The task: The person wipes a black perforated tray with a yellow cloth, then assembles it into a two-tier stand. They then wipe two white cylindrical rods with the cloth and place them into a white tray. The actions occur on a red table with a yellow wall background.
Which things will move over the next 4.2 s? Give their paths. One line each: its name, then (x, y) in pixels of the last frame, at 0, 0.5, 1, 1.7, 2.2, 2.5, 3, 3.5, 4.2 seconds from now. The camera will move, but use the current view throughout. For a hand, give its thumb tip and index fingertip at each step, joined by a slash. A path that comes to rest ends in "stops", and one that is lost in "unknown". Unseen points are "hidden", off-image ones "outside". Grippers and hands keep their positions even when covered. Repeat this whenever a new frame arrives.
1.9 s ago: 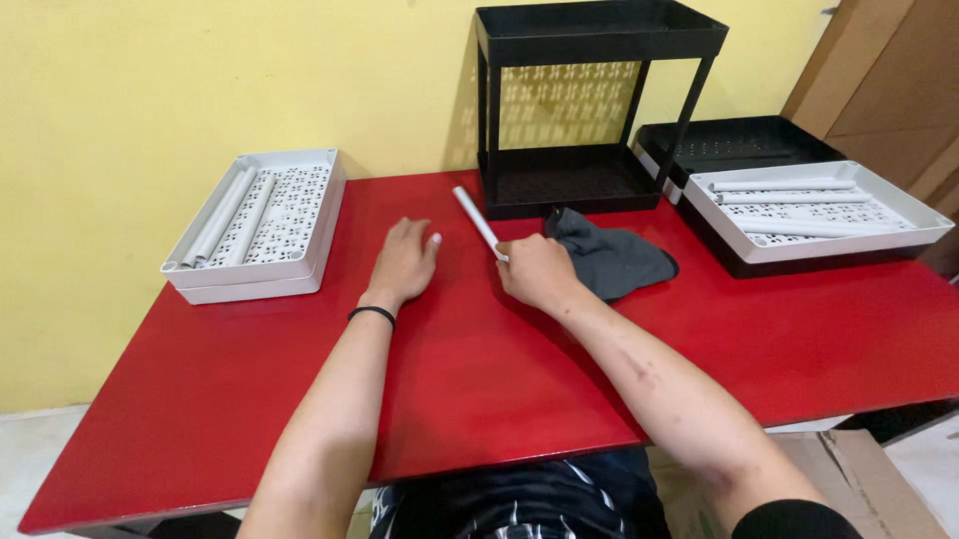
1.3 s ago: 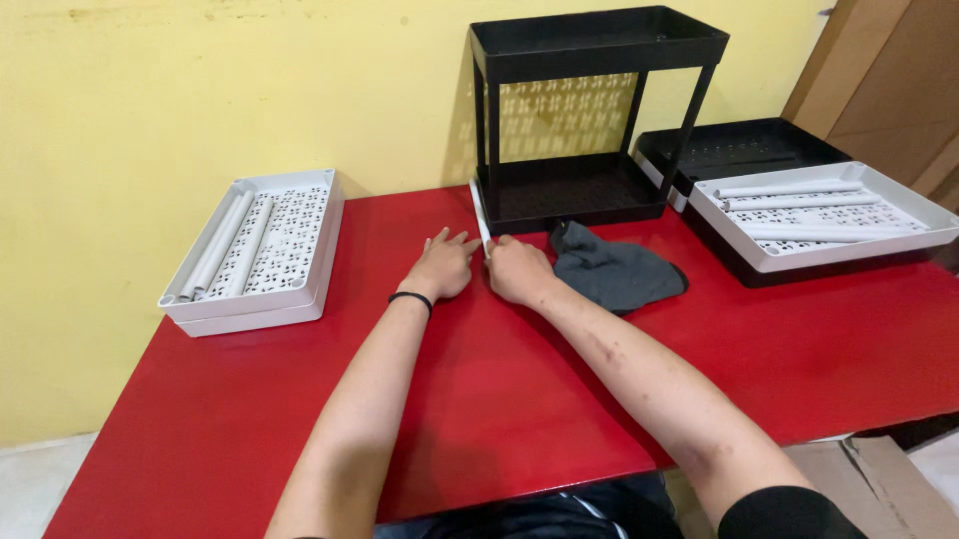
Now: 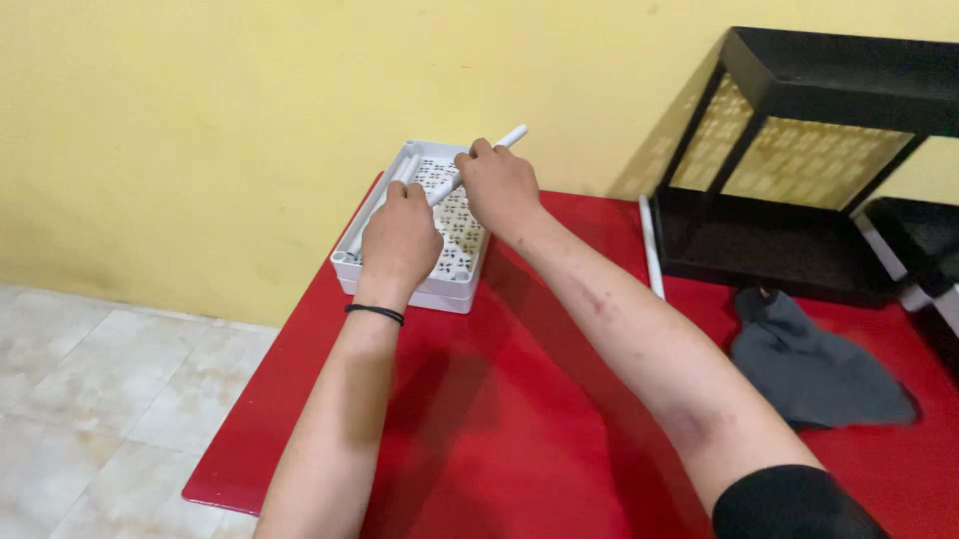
white plastic rod: (463, 177) (682, 285) (677, 315) (697, 314) (699, 314) (697, 306) (716, 314) (726, 317) (731, 339)
dark gray cloth with yellow underside: (809, 367) (809, 367) (780, 387) (733, 340) (764, 345) (725, 340) (754, 353) (761, 359) (745, 371)
left hand: (425, 212)/(416, 196) (647, 284)/(620, 279) (634, 322)/(612, 310) (655, 323)/(626, 317) (658, 318)/(624, 314) (649, 311)/(614, 311) (663, 318)/(628, 317) (670, 322)/(636, 319) (676, 337)/(648, 327)
right hand: (476, 182)/(465, 170) (722, 293)/(725, 275) (810, 362)/(798, 342) (763, 331)/(768, 280) (737, 344)/(729, 273) (743, 311)/(738, 272) (768, 316)/(766, 290) (765, 324)/(769, 298) (704, 353)/(697, 325)

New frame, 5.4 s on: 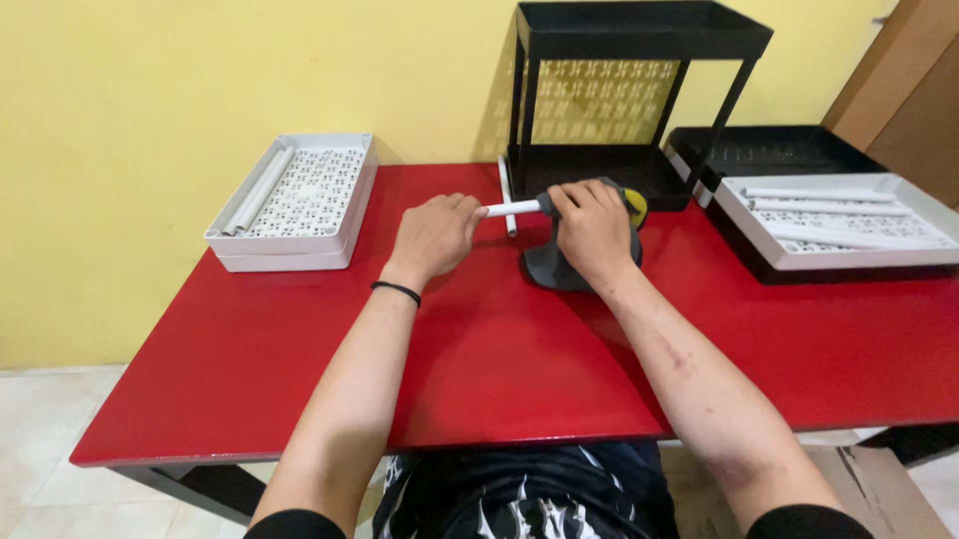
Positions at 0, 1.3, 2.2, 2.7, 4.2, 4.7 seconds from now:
dark gray cloth with yellow underside: (572, 240) (571, 234) (584, 244) (576, 255) (571, 235) (536, 234)
left hand: (484, 212)/(471, 216) (467, 192)/(454, 194) (465, 199)/(456, 196) (460, 204)/(446, 204) (491, 219)/(468, 220) (489, 214)/(466, 219)
right hand: (563, 212)/(551, 192) (560, 201)/(552, 182) (566, 207)/(560, 193) (562, 215)/(552, 198) (581, 176)/(586, 172) (500, 232)/(499, 195)

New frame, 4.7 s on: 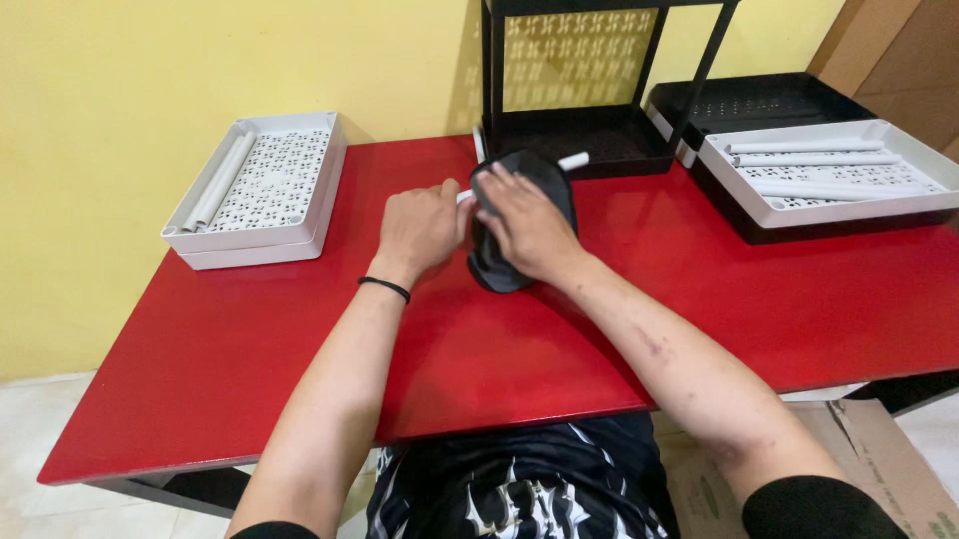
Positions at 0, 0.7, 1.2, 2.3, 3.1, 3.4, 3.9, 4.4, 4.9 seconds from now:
white plastic rod: (508, 183) (489, 165) (503, 167) (524, 198) (476, 186) (513, 191) (518, 187) (527, 192) (518, 181)
dark gray cloth with yellow underside: (521, 219) (534, 193) (530, 206) (529, 233) (536, 221) (541, 215) (544, 215) (529, 227) (527, 222)
left hand: (472, 200)/(449, 206) (450, 182)/(432, 202) (459, 184)/(438, 206) (487, 216)/(470, 199) (435, 179)/(419, 199) (479, 212)/(457, 200) (476, 207)/(456, 197) (479, 197)/(458, 190) (474, 196)/(456, 184)
right hand: (484, 218)/(480, 179) (526, 194)/(523, 147) (534, 186)/(533, 134) (508, 214)/(494, 199) (530, 186)/(522, 172) (518, 199)/(507, 179) (530, 192)/(521, 170) (516, 200)/(503, 179) (526, 188)/(516, 168)

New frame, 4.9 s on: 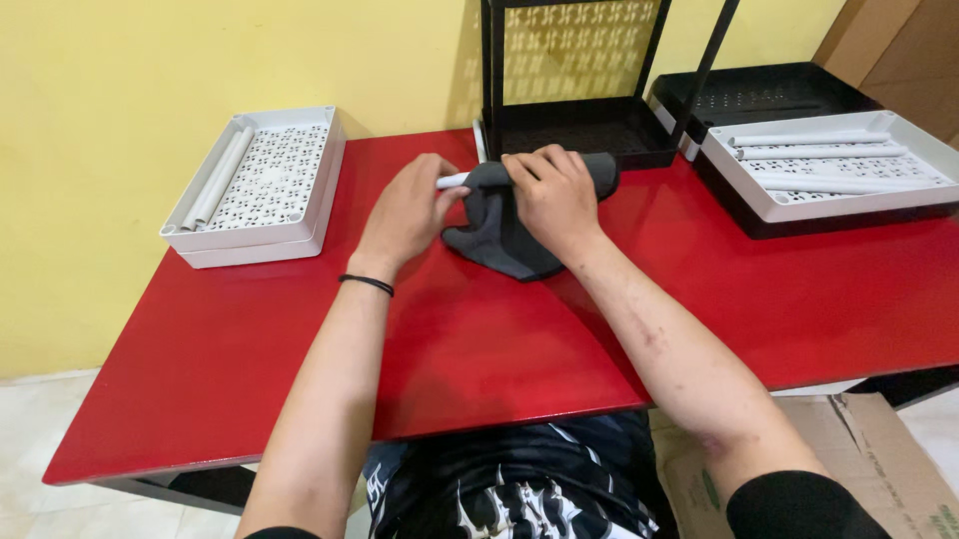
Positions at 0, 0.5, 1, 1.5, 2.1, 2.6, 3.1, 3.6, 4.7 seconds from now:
white plastic rod: (509, 174) (485, 163) (417, 161) (463, 139) (514, 134) (507, 170) (512, 175) (521, 174) (503, 169)
dark gray cloth with yellow underside: (520, 216) (524, 216) (500, 238) (532, 207) (520, 204) (531, 198) (528, 200) (535, 187) (542, 204)
left hand: (465, 190)/(446, 178) (432, 168)/(418, 159) (452, 155)/(467, 159) (435, 177)/(426, 160) (464, 191)/(448, 185) (463, 195)/(451, 189) (466, 196)/(455, 195) (475, 202)/(458, 196) (463, 185)/(440, 169)
right hand: (518, 181)/(507, 160) (538, 165)/(526, 142) (490, 203)/(481, 169) (555, 168)/(546, 161) (545, 154)/(539, 139) (539, 174)/(517, 143) (534, 171)/(512, 149) (540, 168)/(520, 151) (547, 166)/(532, 152)

